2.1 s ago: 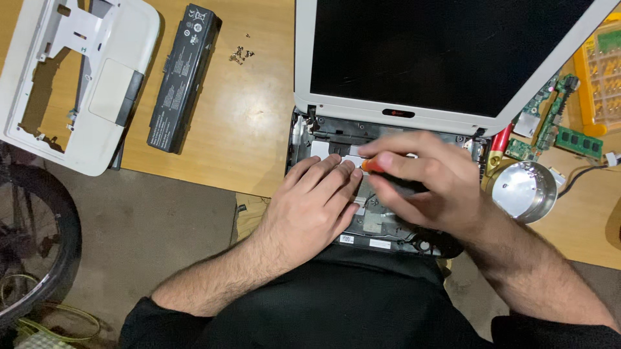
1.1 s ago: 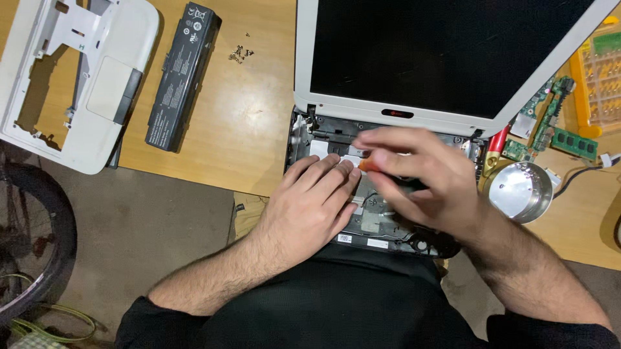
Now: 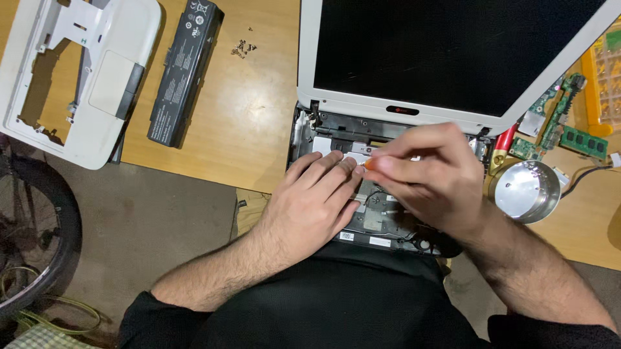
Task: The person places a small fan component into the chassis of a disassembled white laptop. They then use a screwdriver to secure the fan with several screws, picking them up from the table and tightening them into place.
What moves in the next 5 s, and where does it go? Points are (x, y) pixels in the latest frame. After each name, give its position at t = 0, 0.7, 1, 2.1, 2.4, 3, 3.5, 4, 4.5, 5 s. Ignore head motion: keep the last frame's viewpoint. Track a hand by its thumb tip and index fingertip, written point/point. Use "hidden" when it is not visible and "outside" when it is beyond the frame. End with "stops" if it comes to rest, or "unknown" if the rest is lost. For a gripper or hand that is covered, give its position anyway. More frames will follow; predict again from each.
orange-handled screwdriver: (371, 165) (371, 165) (367, 163) (399, 172) (394, 175) (386, 179) (383, 180) (382, 184) stops
pile of small screws: (243, 48) (243, 48) (243, 48) (243, 48) hidden hidden hidden hidden (235, 99) (239, 102)
left hand: (359, 201)/(360, 170) (358, 201)/(359, 171) (358, 202)/(359, 172) (278, 113)/(287, 113) (245, 61)/(257, 19) (230, 97)/(245, 89) (244, 93)/(241, 86) (256, 94)/(247, 74) (256, 101)/(237, 77) (269, 114)/(249, 90)
right hand: (364, 172)/(380, 160) (361, 170)/(378, 161) (361, 172)/(376, 158) (379, 176)/(413, 162) (377, 183)/(401, 163) (367, 182)/(389, 170) (365, 184)/(384, 174) (365, 189)/(384, 178) (364, 193)/(380, 175) (365, 190)/(385, 174)

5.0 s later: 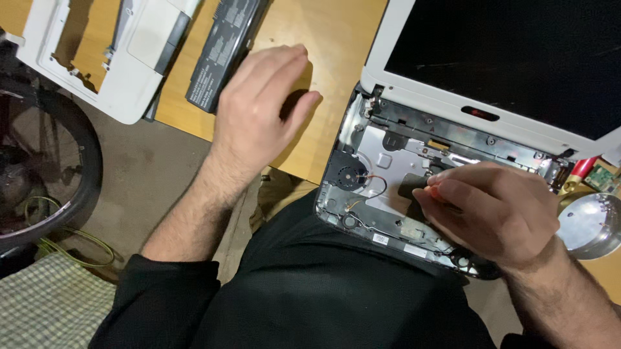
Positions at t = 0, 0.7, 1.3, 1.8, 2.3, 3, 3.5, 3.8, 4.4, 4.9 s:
orange-handled screwdriver: (436, 192) (432, 192) (433, 187) (434, 186) (464, 178) (420, 207) (428, 215) (439, 208) (462, 193) (495, 185)
black laptop battery: (227, 41) (215, 27) (216, 33) stops
left hand: (321, 93)/(306, 61) (309, 80)/(258, 10) (317, 106)/(289, 54) (322, 116)/(302, 74) (282, 101)/(271, 98) (297, 102)/(293, 97) (277, 103)/(284, 100) (269, 108)/(279, 96) (347, 171)/(349, 171) (363, 160)/(366, 162)
right hand: (416, 196)/(448, 186) (416, 197)/(440, 181) (418, 199)/(432, 183) (414, 195)/(437, 177) (444, 188)/(467, 148) (400, 221)/(414, 195) (406, 224)/(422, 199) (415, 222)/(429, 193) (445, 202)/(468, 172) (490, 196)/(510, 166)

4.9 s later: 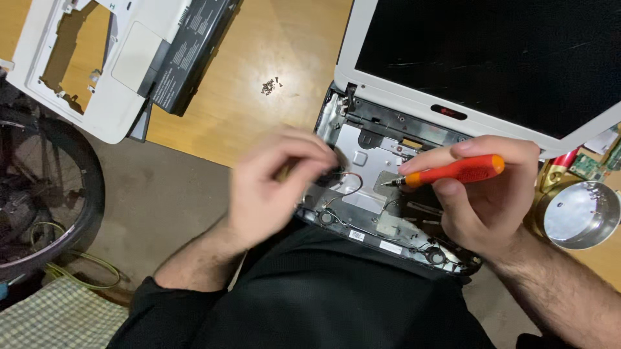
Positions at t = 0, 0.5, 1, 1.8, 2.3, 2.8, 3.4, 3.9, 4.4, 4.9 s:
orange-handled screwdriver: (450, 173) (442, 174) (428, 195) (405, 206) (402, 207) (406, 206) (427, 163) (361, 136) stops
single small screw: hidden hidden (338, 217) (339, 211) (337, 209) (330, 208) (354, 181) (313, 156) (313, 151) (313, 151)
left hand: (327, 158)/(329, 160) (313, 189)/(316, 194) (338, 220)/(321, 219) (341, 217)/(321, 216) (340, 213)/(322, 212) (343, 215)/(322, 205) (346, 212)/(326, 172) stops
right hand: (446, 184)/(463, 153) (440, 180)/(454, 152) (424, 210)/(444, 177) (409, 220)/(418, 196) (403, 221)/(405, 207) (406, 218)/(414, 210) (421, 169)/(450, 142) (352, 146)/(365, 110) (352, 142)/(363, 111) (350, 145)/(356, 114)

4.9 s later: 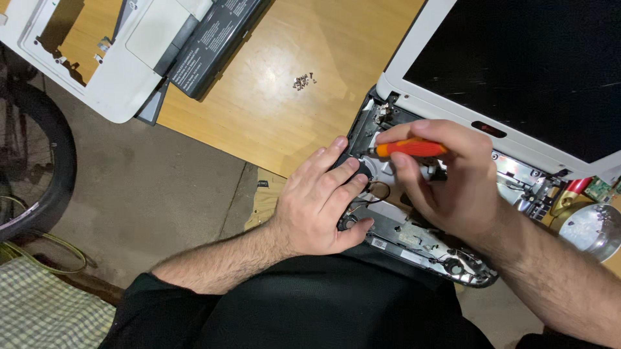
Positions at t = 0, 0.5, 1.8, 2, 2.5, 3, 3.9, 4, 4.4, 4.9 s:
orange-handled screwdriver: (408, 148) (421, 127) (423, 141) (421, 140) (423, 142) (423, 142) (419, 142) (419, 142) (418, 145) (386, 149)
left hand: (373, 220)/(365, 177) (375, 216)/(367, 179) (370, 219)/(364, 174) (369, 219)/(364, 174) (368, 217)/(363, 174) (368, 218)/(364, 173) (369, 217)/(364, 173) (369, 217)/(364, 174) (385, 236)/(360, 164) (376, 202)/(358, 160)
right hand: (396, 154)/(416, 124) (403, 136)/(428, 93) (415, 145)/(438, 131) (412, 144)/(435, 131) (415, 147)/(437, 133) (413, 147)/(437, 133) (410, 148)/(432, 132) (409, 149)/(430, 131) (406, 149)/(429, 133) (382, 166)/(376, 120)

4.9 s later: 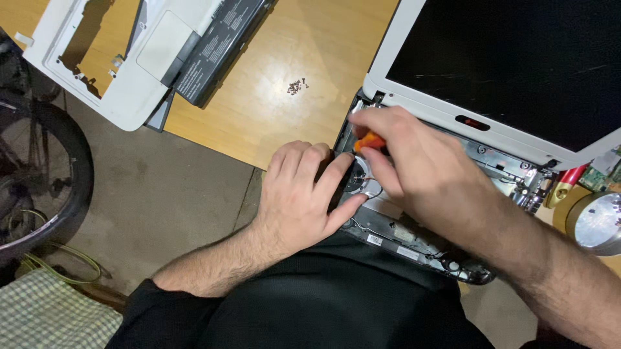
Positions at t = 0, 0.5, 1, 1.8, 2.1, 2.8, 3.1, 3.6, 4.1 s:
left hand: (364, 195)/(347, 155) (364, 192)/(346, 155) (355, 191)/(346, 159) (350, 190)/(341, 162) (351, 192)/(338, 168) (351, 191)/(339, 168) (350, 191)/(340, 166) stops
right hand: (367, 159)/(358, 115) (347, 159)/(369, 136) (347, 154)/(373, 140) (393, 153)/(370, 143) (360, 160)/(384, 157) (372, 158)/(376, 158) (371, 153)/(370, 161) (366, 158)/(376, 167) (360, 164)/(374, 149)

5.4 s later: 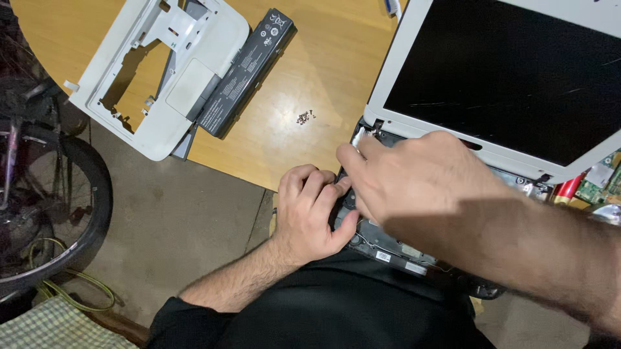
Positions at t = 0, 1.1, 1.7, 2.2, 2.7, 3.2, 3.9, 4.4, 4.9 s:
left hand: (355, 209)/(344, 182) (357, 211)/(342, 188) (358, 212)/(345, 182) (357, 212)/(347, 180) (358, 212)/(338, 193) (356, 211)/(344, 183) (356, 211)/(343, 188) (356, 212)/(345, 183) (358, 213)/(346, 181)
right hand: (366, 180)/(368, 171) (366, 175)/(376, 181) (379, 184)/(374, 177) (379, 176)/(385, 179) (361, 188)/(364, 175) (387, 187)/(367, 172) (366, 179)/(365, 174) (361, 185)/(371, 180) (393, 204)/(375, 168)

